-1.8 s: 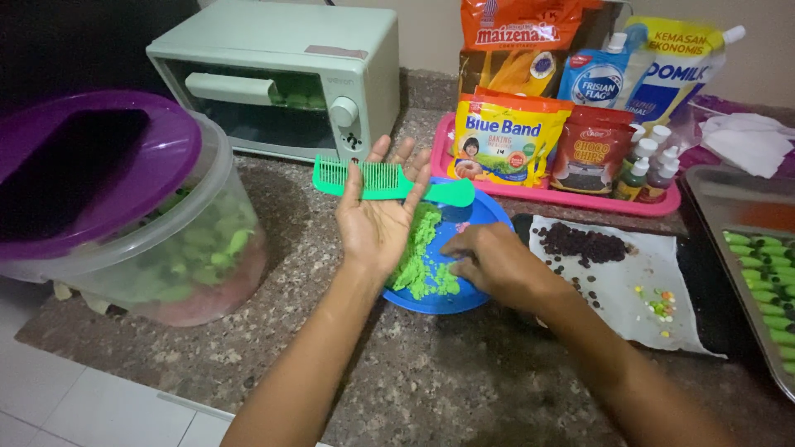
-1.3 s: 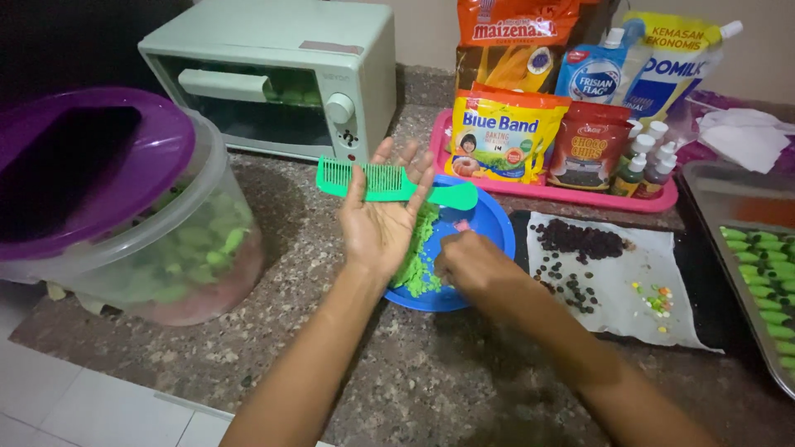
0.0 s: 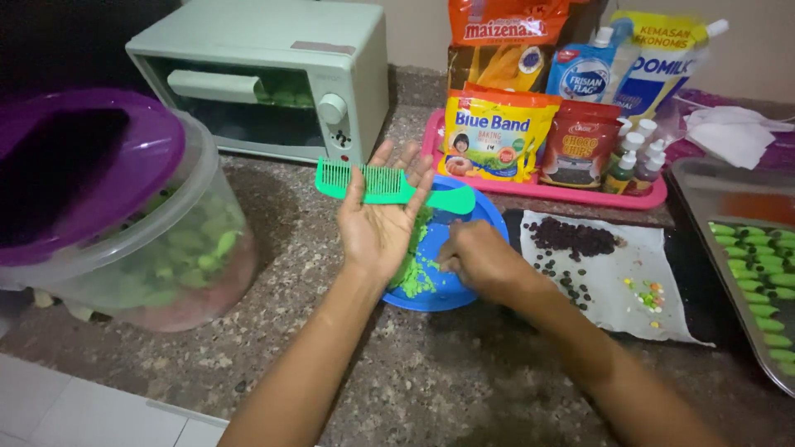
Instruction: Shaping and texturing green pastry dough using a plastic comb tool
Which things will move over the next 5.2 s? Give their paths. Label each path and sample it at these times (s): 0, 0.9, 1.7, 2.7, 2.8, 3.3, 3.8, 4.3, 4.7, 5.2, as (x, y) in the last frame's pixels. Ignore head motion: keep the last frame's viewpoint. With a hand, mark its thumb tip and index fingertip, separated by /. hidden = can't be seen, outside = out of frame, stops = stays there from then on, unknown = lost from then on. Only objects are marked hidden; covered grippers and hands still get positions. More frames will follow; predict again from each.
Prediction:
right hand: (446, 268)/(447, 273) (442, 256)/(433, 252) (456, 282)/(453, 285) (445, 261)/(442, 260) (448, 254)/(440, 246) (444, 265)/(440, 264) (446, 259)/(441, 262) (450, 276)/(442, 275) (446, 280)/(446, 282) (443, 255)/(440, 258)

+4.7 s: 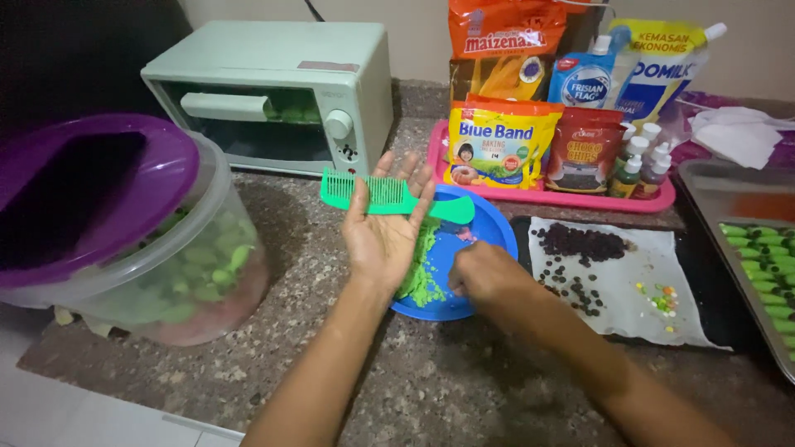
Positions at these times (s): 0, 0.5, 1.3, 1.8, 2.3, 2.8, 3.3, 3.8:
small piece of green dough: hidden hidden (456, 268) (453, 255) (455, 248) (458, 241) (456, 256) (458, 261)
right hand: (454, 290)/(453, 292) (450, 265)/(447, 268) (456, 274)/(451, 272) (453, 264)/(449, 251) (455, 270)/(451, 267) (459, 249)/(447, 234) (458, 255)/(449, 255) (458, 267)/(447, 258)

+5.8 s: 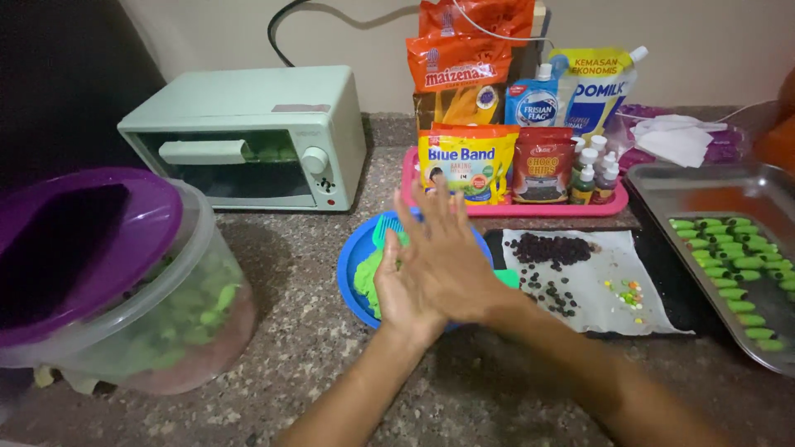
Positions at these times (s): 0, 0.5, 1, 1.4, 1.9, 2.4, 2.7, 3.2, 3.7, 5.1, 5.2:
green plastic comb: (404, 236) (459, 258) (421, 252) (414, 251) (460, 259) (457, 258) (465, 265) (433, 254) (430, 246) (444, 250) (441, 246)
small piece of green dough: hidden hidden (435, 290) (440, 296) hidden hidden hidden (424, 293) (424, 281) stops
left hand: (375, 217)/(428, 195) (401, 234)/(439, 211) (384, 232)/(444, 212) (391, 228)/(451, 212) (389, 243)/(416, 194) (384, 229)/(414, 197) (397, 254)/(413, 201) (383, 235)/(432, 220) (377, 228)/(427, 208) (404, 224)/(453, 203) (401, 224)/(448, 202)
right hand: (402, 250)/(393, 197) (364, 230)/(351, 168) (412, 200)/(393, 157) (409, 219)/(403, 172) (384, 250)/(384, 200) (384, 247)/(385, 201) (393, 240)/(393, 197) (422, 220)/(418, 185) (417, 286)/(408, 271) (424, 289)/(423, 278) (425, 282)/(424, 274)

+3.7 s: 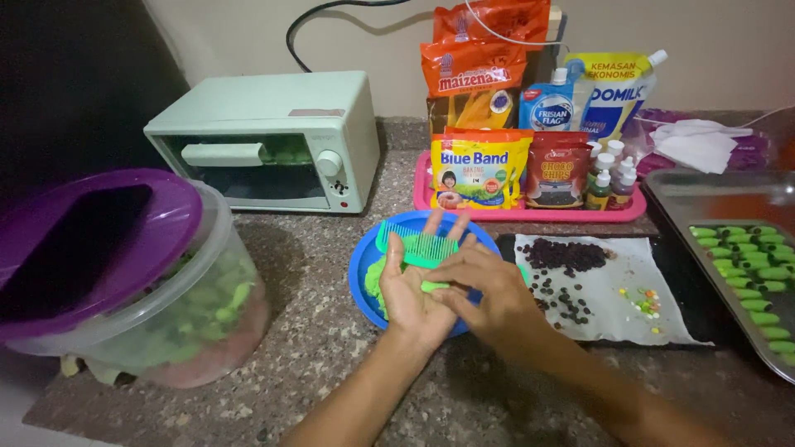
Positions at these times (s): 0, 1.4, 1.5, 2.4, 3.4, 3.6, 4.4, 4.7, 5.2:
left hand: (389, 233)/(440, 214) (417, 230)/(466, 210) (413, 229)/(460, 208) (428, 232)/(464, 209) (425, 231)/(461, 209) stops
right hand: (428, 291)/(419, 276) (434, 294)/(434, 284) (436, 288)/(435, 280) (440, 284)/(437, 277) (435, 285)/(434, 277) (444, 272)/(437, 257) (443, 277)/(434, 264) (433, 287)/(428, 275) (442, 276)/(434, 262)

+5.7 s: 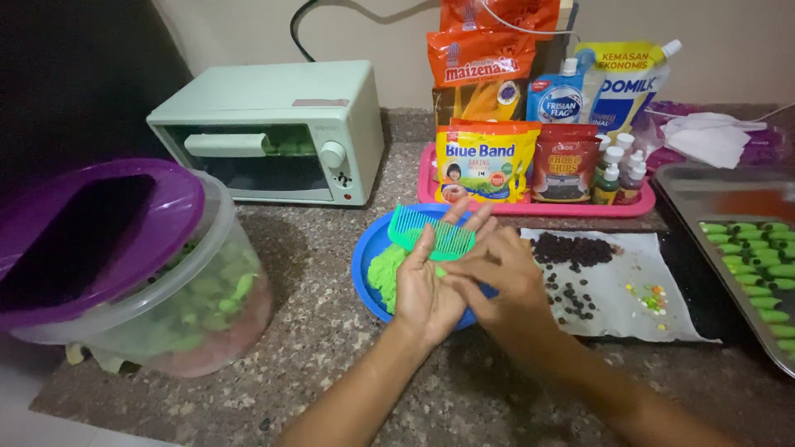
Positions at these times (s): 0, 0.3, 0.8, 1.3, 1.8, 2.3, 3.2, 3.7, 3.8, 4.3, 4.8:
green plastic comb: (457, 243) (453, 240) (462, 255) (461, 269) (482, 282) (479, 264) (469, 284) (498, 284) (495, 277) (487, 279) (496, 281)
small piece of green dough: (442, 271) (443, 270) (447, 258) (454, 256) (461, 253) (468, 251) (475, 257) (477, 260) (478, 256) (482, 259) (491, 263)
left hand: (429, 224)/(466, 201) (429, 221)/(463, 196) (430, 225)/(464, 218) (442, 239)/(483, 232) (456, 241)/(509, 217) (444, 232)/(477, 225) (458, 238)/(516, 227) (464, 242)/(509, 229) (460, 238)/(504, 224) (460, 242)/(502, 228) (468, 241)/(511, 238)
right hand: (442, 278)/(439, 265) (450, 262)/(444, 253) (450, 261)/(446, 250) (447, 224)/(440, 204) (459, 187)/(456, 180) (471, 255)/(471, 230) (456, 210)/(455, 212) (462, 189)/(468, 198) (482, 195)/(475, 198) (487, 266)/(490, 256) (481, 269)/(481, 252)

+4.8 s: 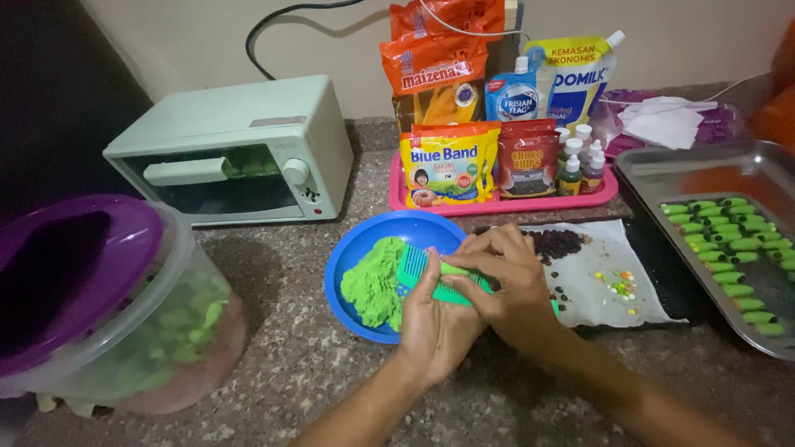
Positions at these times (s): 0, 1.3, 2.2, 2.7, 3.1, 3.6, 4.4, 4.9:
green plastic comb: (462, 286) (477, 293) (477, 292) (469, 287) (463, 281) (461, 289) stops
right hand: (445, 275)/(443, 258) (456, 277)/(457, 265) (460, 280)/(461, 266) (458, 279)/(461, 266) (457, 284)/(462, 262) (466, 277)/(459, 265) (466, 276)/(460, 264) (457, 286)/(462, 261)

